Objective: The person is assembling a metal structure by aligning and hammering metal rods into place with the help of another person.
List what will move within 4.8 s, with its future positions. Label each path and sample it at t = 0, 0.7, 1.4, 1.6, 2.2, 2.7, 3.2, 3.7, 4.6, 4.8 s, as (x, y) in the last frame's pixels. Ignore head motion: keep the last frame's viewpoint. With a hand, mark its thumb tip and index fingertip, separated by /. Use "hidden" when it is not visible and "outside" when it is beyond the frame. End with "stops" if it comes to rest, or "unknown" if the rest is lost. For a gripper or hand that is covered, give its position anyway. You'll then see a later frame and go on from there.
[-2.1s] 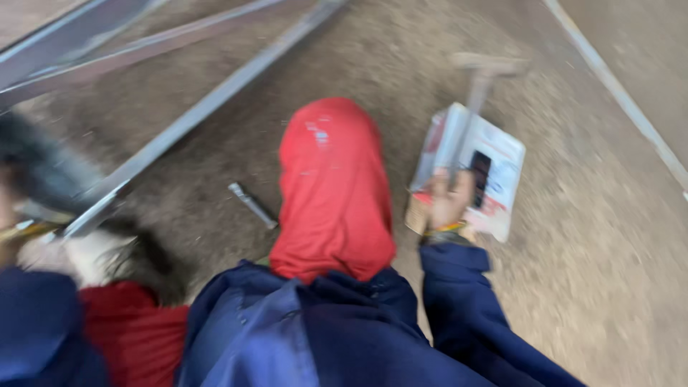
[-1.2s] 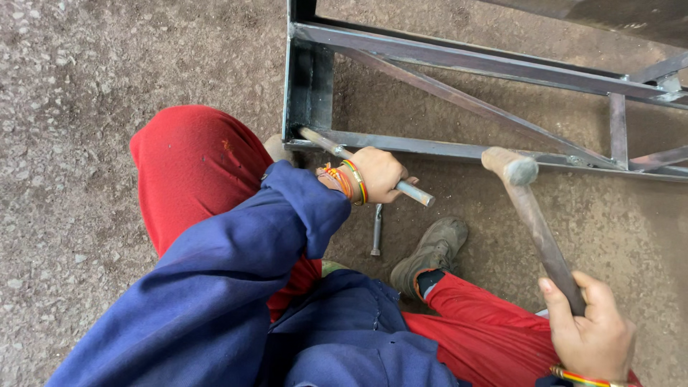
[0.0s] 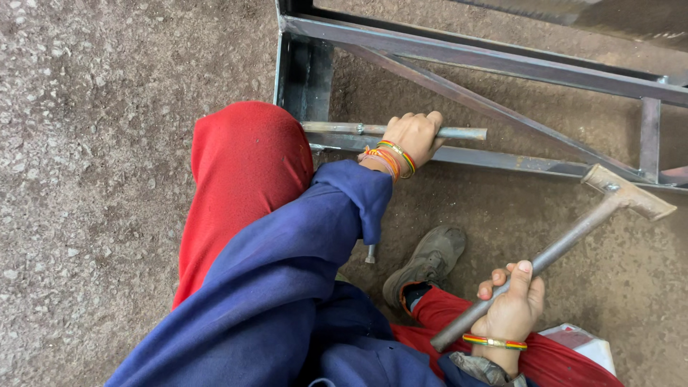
T-shaped metal hammer: (570, 239) (538, 211) (588, 243) (527, 214) (480, 206) (563, 224) (492, 201) (494, 193) (411, 158) (469, 162)
long steel rod chisel: (392, 130) (372, 132) (380, 134) (379, 134) (376, 124) (376, 130) (373, 133) (353, 111) (331, 89) (335, 85)
left hand: (443, 140)/(433, 129) (424, 146)/(415, 135) (429, 142)/(425, 133) (428, 145)/(421, 134) (423, 137)/(420, 124) (419, 135)/(416, 126) (414, 139)/(413, 130) (393, 104)/(380, 107) (365, 85)/(348, 94) (369, 84)/(350, 92)
right hand: (530, 263)/(514, 269) (501, 236)/(489, 243) (554, 257)/(536, 262) (490, 234)/(484, 245) (463, 229)/(454, 241) (510, 237)/(502, 244) (466, 232)/(462, 242) (466, 221)/(459, 231) (401, 216)/(414, 223) (426, 222)/(435, 228)

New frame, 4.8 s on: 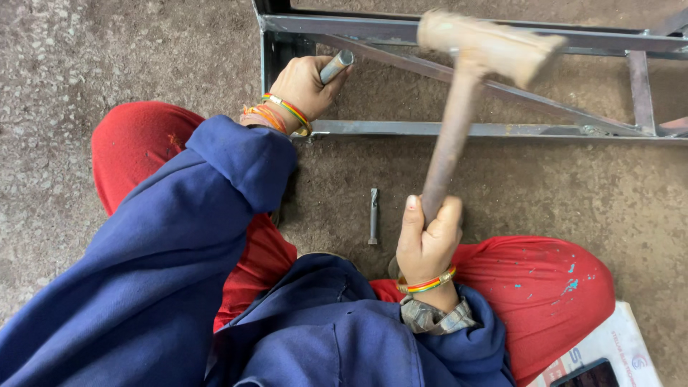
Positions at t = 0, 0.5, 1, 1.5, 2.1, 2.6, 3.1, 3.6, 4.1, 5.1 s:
T-shaped metal hammer: (451, 134) (452, 167) (566, 185) (540, 212) (477, 216) (427, 180) (424, 188) (372, 157) (345, 88) (335, 109)
long steel rod chisel: (325, 75) (274, 45) (350, 142) (390, 169) hidden hidden hidden hidden hidden hidden
short steel punch: (374, 216) (374, 216) (374, 216) (374, 216) (375, 198) (315, 86) (254, 122) (229, 76) (260, 81) (250, 82)
left hand: (351, 70)/(337, 80) (301, 21)/(296, 58) (337, 102)/(342, 130) (359, 229)/(363, 213) (380, 246)/(383, 240) (334, 97)/(321, 94) (320, 135)/(317, 119) (295, 90)/(280, 89) (325, 107)/(318, 101) (304, 107)/(300, 105)
right hand: (412, 199)/(424, 205) (434, 196)/(432, 209) (531, 200)/(515, 208) (518, 223)/(501, 231) (470, 230)/(463, 234) (418, 191)/(416, 198) (415, 194)/(417, 204) (365, 171)/(368, 180) (344, 117)/(355, 132) (336, 148)/(351, 149)

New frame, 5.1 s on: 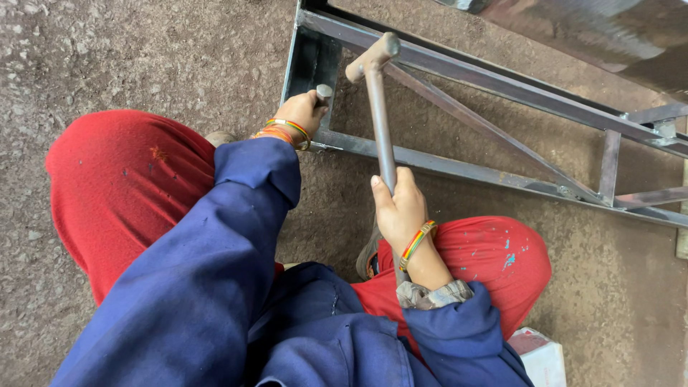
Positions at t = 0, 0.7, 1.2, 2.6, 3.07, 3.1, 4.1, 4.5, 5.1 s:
T-shaped metal hammer: (383, 140) (370, 119) (387, 112) (374, 117) (370, 131) (374, 126) (375, 131) (366, 117) (358, 152)
short steel punch: (319, 99) (311, 103) (306, 99) (305, 101) (304, 96) (305, 94) (305, 98) stops
left hand: (325, 110)/(319, 105) (317, 113)/(314, 108) (314, 106)/(308, 101) stops
right hand: (376, 180)/(387, 182) (368, 170)/(384, 170) (373, 158)/(386, 160) (364, 162)/(376, 164) (362, 168)/(373, 173) (365, 167)/(375, 172) (366, 170)/(379, 173) (359, 168)/(373, 168) (354, 181)/(367, 183)

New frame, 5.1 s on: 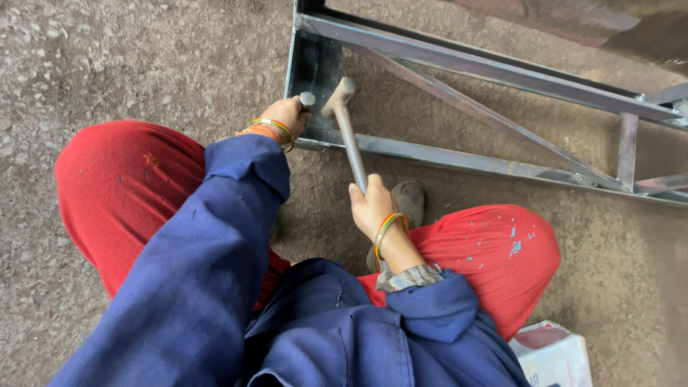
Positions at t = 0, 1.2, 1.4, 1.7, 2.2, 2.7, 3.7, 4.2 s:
T-shaped metal hammer: (354, 154) (352, 123) (339, 133) (374, 118) (351, 123) (366, 125) (365, 131) (353, 144)
short steel punch: (303, 105) (305, 105) (301, 107) (304, 98) (308, 106) (309, 107) (307, 106) (319, 114)
left hand: (311, 116)/(307, 108) (312, 114)/(308, 109) (312, 115)/(306, 107) (312, 113)/(307, 109) (316, 116)/(312, 111) (316, 117)/(311, 110) (317, 116)/(313, 111) (332, 121)/(326, 114)
right hand: (351, 182)/(365, 184) (354, 166)/(365, 163) (348, 171)/(363, 174) (368, 161)/(377, 166) (354, 167)/(367, 169) (364, 163)/(374, 169) (365, 170)/(376, 175) (360, 180)/(374, 184)

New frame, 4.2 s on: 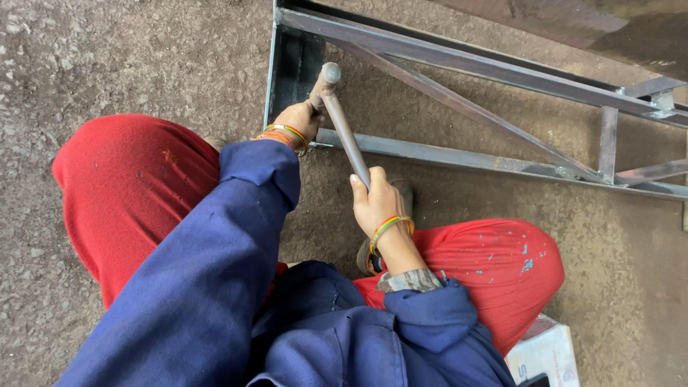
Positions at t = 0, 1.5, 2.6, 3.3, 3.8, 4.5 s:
T-shaped metal hammer: (347, 140) (379, 132) (367, 144) (383, 123) (355, 120) (345, 136)
short steel punch: (312, 110) (291, 83) (300, 105) (291, 92) (294, 94) (301, 92)
left hand: (325, 117)/(318, 110) (303, 93)/(294, 82) (305, 115)/(295, 109) (297, 101)/(287, 93) (300, 106)/(293, 95) (305, 109)/(296, 98)
right hand: (356, 177)/(369, 180) (374, 168)/(382, 175) (358, 179)/(369, 185) (368, 167)/(376, 175) (347, 169)/(361, 173) (347, 177)/(361, 182)

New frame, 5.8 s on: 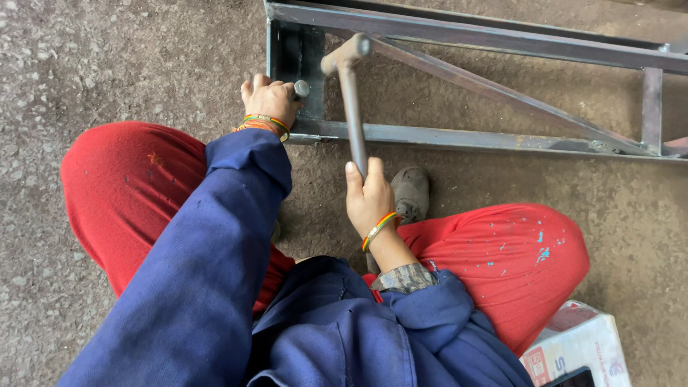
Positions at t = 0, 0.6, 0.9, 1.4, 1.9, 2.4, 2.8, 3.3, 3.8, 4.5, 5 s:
T-shaped metal hammer: (354, 120) (399, 132) (399, 139) (392, 142) (402, 142) (410, 142) (423, 145) (422, 141) (404, 141) (366, 162) (413, 142)
short steel punch: (296, 92) (337, 139) (323, 126) (324, 116) (320, 114) (318, 112) (319, 110) (320, 111) (323, 109) (316, 111) (321, 107)
left hand: (302, 105)/(295, 96) (342, 139)/(343, 136) (332, 126)/(333, 126) (334, 118)/(336, 118) (327, 113)/(330, 112) (329, 111)/(330, 109) (329, 112)/(331, 108) (326, 113)/(327, 111) (336, 110)/(337, 111) (324, 108)/(326, 105) (327, 105)/(327, 103)
right hand: (350, 166)/(362, 171) (386, 154)/(385, 167) (386, 156)/(385, 170) (381, 157)/(380, 171) (393, 159)/(392, 170) (398, 171)/(398, 181) (406, 176)/(407, 184) (396, 178)/(400, 188) (391, 165)/(391, 176) (358, 186)/(370, 193) (397, 167)/(397, 178)

